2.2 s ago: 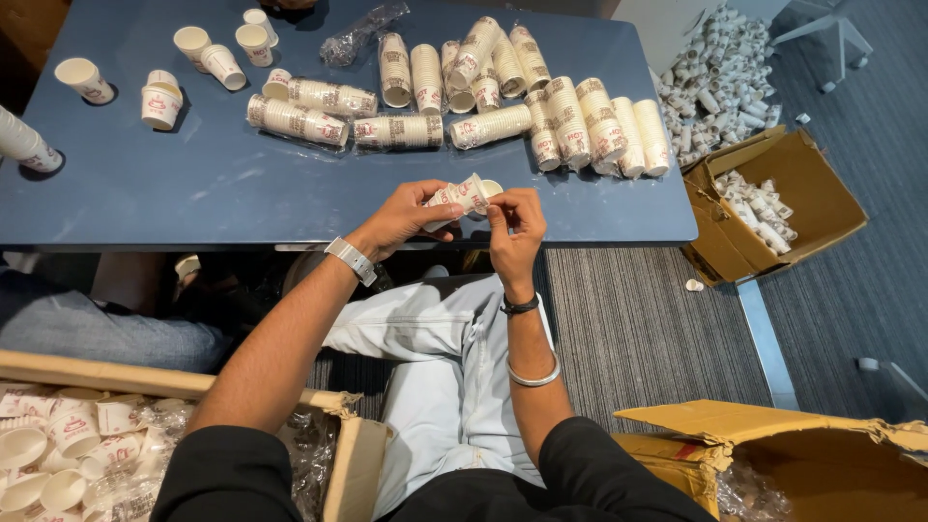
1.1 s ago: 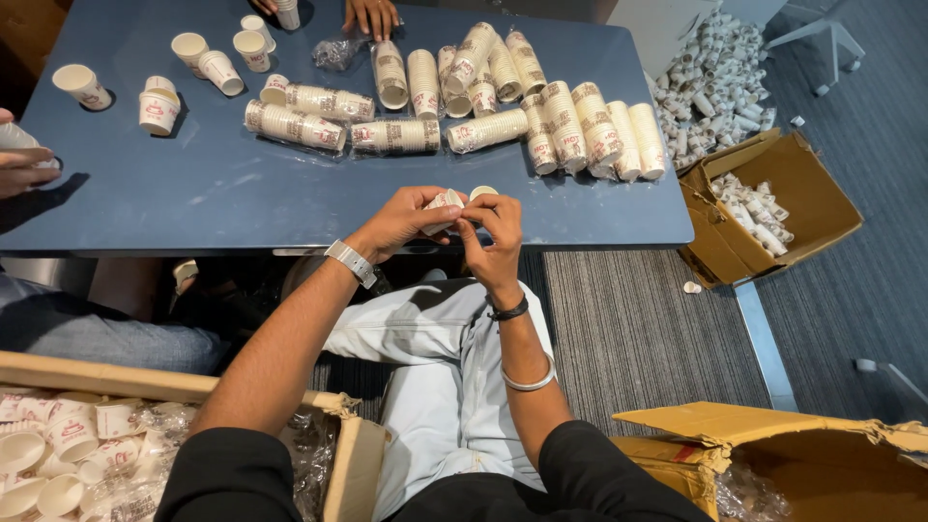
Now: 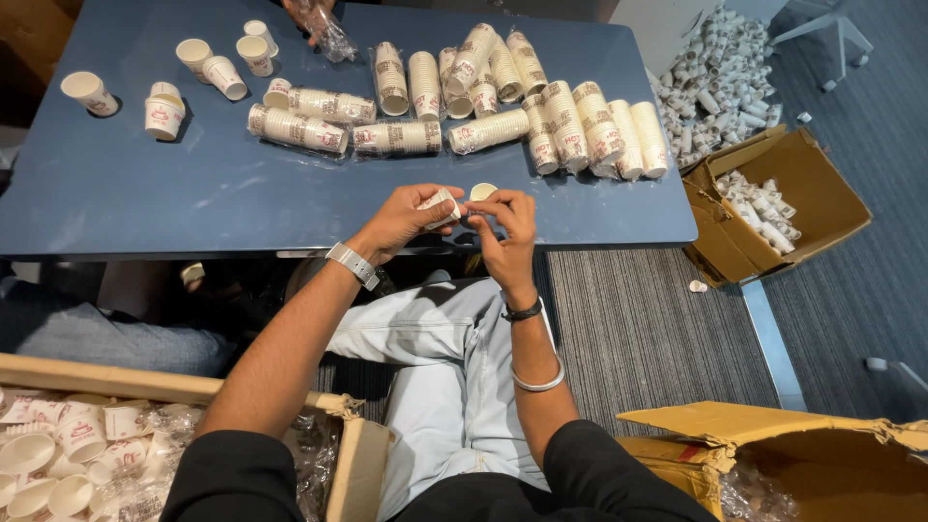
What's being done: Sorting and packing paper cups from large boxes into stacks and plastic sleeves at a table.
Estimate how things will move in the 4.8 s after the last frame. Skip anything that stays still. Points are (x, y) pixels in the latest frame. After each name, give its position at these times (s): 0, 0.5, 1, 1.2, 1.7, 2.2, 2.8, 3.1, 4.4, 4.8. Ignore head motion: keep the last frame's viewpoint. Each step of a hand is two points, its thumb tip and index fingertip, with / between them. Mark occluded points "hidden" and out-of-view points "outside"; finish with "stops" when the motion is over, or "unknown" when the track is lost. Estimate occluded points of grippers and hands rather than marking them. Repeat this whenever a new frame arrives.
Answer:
small bunch of paper cups: (441, 207) (433, 205) (429, 203) (432, 203) (456, 203) (489, 190) (474, 196) stops
left hand: (453, 202)/(461, 196) (448, 197)/(454, 187) (442, 193)/(449, 183) (444, 195)/(450, 185) (444, 197)/(461, 188) (438, 185)/(446, 182) (438, 216)/(430, 188) (257, 251)/(249, 228) (32, 460)/(22, 478) outside
right hand: (468, 215)/(470, 204) (504, 193)/(508, 192) (499, 201)/(497, 192) (490, 204)/(492, 198) (472, 208)/(477, 207) (502, 203)/(500, 194) (491, 200)/(491, 195) (480, 205)/(481, 200) (469, 214)/(465, 204) (469, 217)/(465, 203)

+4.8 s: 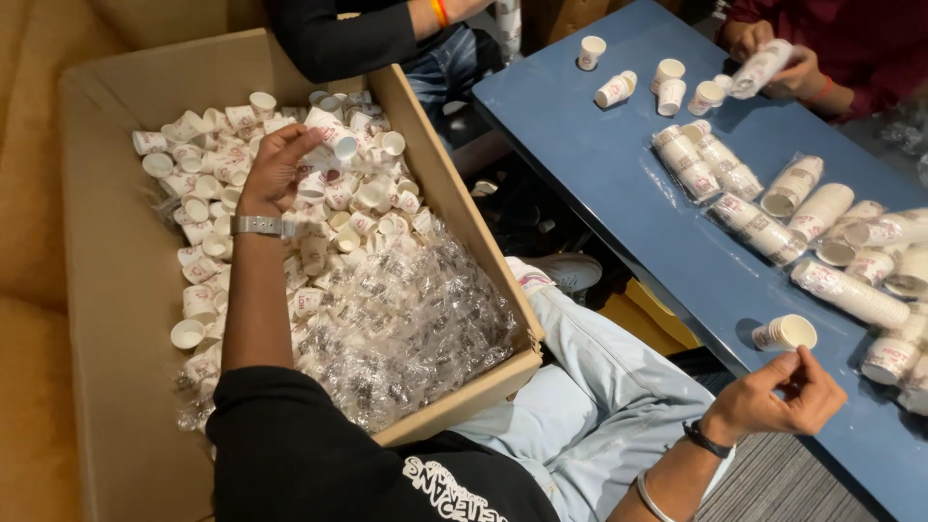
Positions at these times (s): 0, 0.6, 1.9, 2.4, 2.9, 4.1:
handful of paper cups: (323, 145) (759, 247) (741, 257) (741, 266) (740, 280) (723, 288)
white paper cup: hidden (770, 280) (863, 340) (827, 333) (845, 331) (845, 331)
left hand: (328, 139)/(329, 144) (780, 213)/(795, 231) (753, 236)/(741, 251) (755, 247)/(739, 263) (749, 269)/(737, 283) (747, 295)/(746, 295)
right hand: (790, 362)/(803, 349) (747, 284)/(799, 270) (836, 338)/(892, 349) (797, 327)/(860, 319) (780, 323)/(843, 309) (762, 315)/(768, 307)

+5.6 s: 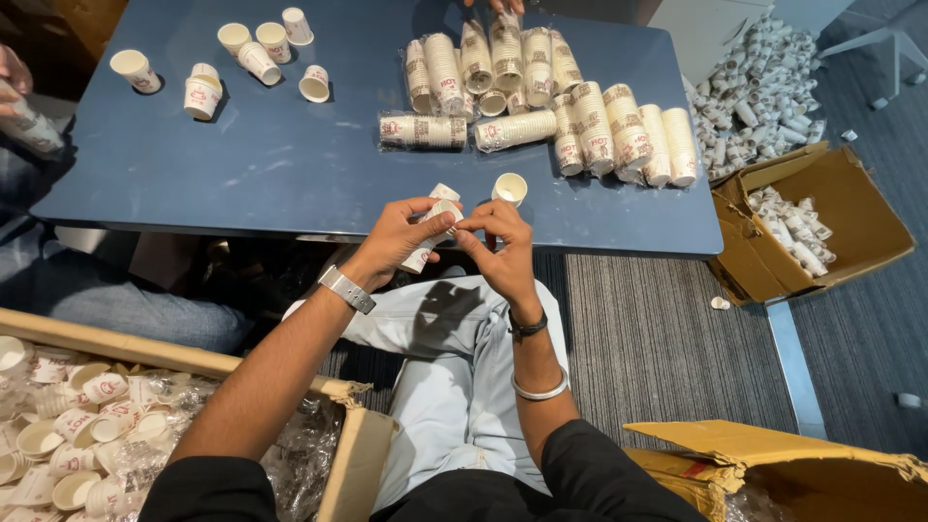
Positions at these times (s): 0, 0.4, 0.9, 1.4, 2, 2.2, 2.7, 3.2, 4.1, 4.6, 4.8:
white paper cup: hidden hidden hidden hidden (455, 215) (494, 198) (512, 180) (508, 186) hidden hidden hidden
white paper cup: hidden hidden hidden hidden hidden (456, 222) (457, 220) (458, 220) (493, 195) (511, 188) (510, 188)
left hand: (449, 215)/(456, 212) (453, 217)/(461, 210) (449, 216)/(461, 209) (446, 212)/(457, 208) (458, 233)/(461, 229) (461, 238)/(463, 237) (459, 239)/(461, 227) (460, 239)/(462, 227) (458, 235)/(467, 226) (455, 230)/(462, 231) (452, 229)/(463, 229)
right hand: (456, 232)/(458, 225) (503, 207)/(506, 197) (516, 203)/(513, 192) (455, 235)/(456, 228) (474, 220)/(472, 214) (511, 202)/(512, 197) (513, 194)/(517, 187) (497, 197)/(516, 164) (497, 212)/(498, 204) (518, 203)/(514, 192) (518, 211)/(509, 187)

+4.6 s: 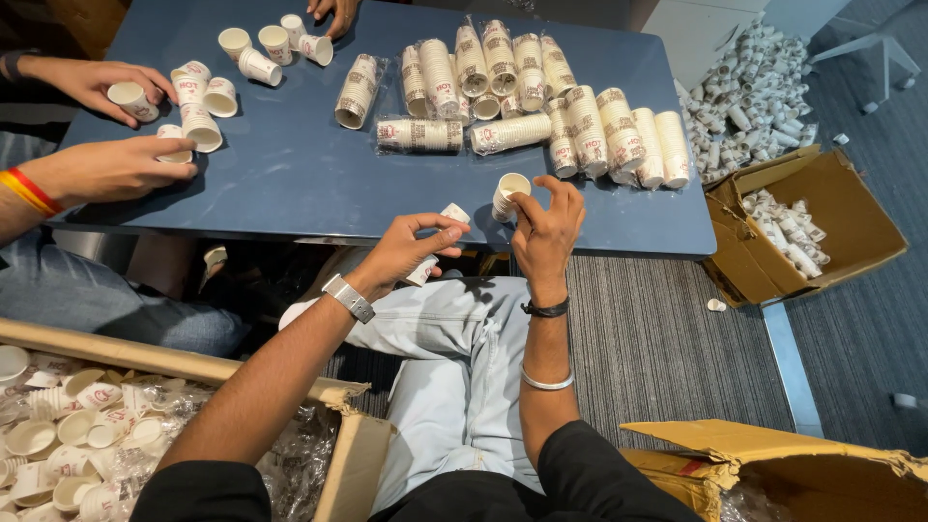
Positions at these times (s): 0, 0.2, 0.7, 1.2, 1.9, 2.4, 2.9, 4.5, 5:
handful of paper cups: (436, 242) (437, 241) (425, 255) (409, 238) (403, 242) (422, 256) (528, 179) hidden hidden
white paper cup: hidden hidden (456, 227) (475, 220) (511, 189) (515, 190) hidden hidden hidden
left hand: (456, 232)/(463, 232) (453, 231)/(463, 231) (444, 220)/(450, 212) (407, 184)/(424, 184) (400, 185)/(407, 186) (418, 225)/(427, 168) (415, 199)/(417, 174) outside outside
right hand: (518, 205)/(515, 195) (519, 213)/(510, 189) (452, 246)/(458, 215) (458, 241)/(467, 206) (498, 195)/(517, 170) (437, 250)/(439, 241) (539, 190)/(544, 185) unknown

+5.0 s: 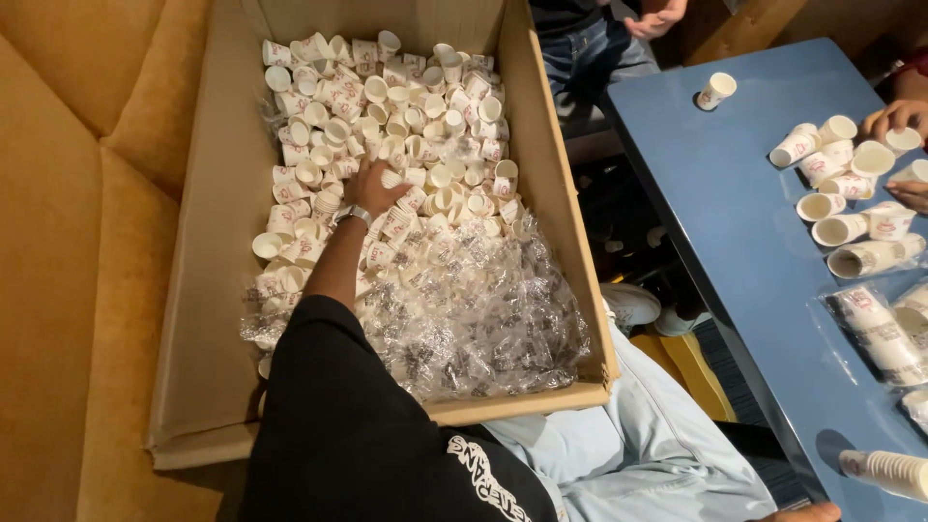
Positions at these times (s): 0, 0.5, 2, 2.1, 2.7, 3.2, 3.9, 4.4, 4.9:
short stack of nested paper cups: hidden (400, 140) outside outside outside (891, 521) (875, 512) (878, 515) (864, 521)
left hand: (411, 188)/(390, 169) (403, 115)/(402, 125) outside outside outside outside outside outside outside

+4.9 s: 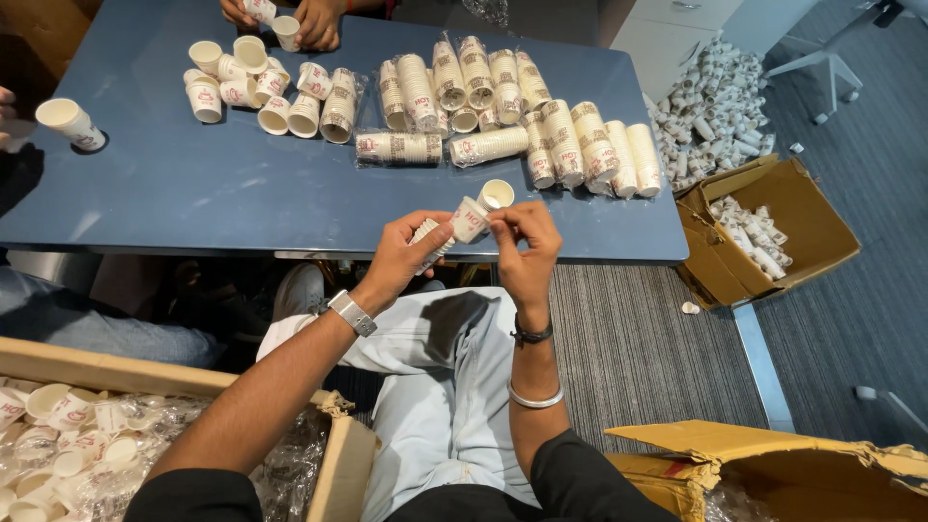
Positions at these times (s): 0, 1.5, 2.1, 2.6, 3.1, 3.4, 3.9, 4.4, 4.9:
white paper cup: (470, 219) (495, 196) hidden hidden hidden hidden hidden hidden hidden
white paper cup: hidden hidden hidden hidden (453, 220) (511, 181) (497, 193) (496, 191) hidden
right hand: (493, 217)/(495, 213) (458, 247)/(457, 239) (515, 200)/(514, 189) (480, 215)/(494, 178) (472, 230)/(474, 226) (523, 196)/(527, 189) (470, 219)/(490, 174) (452, 244)/(455, 237) (522, 196)/(521, 186)

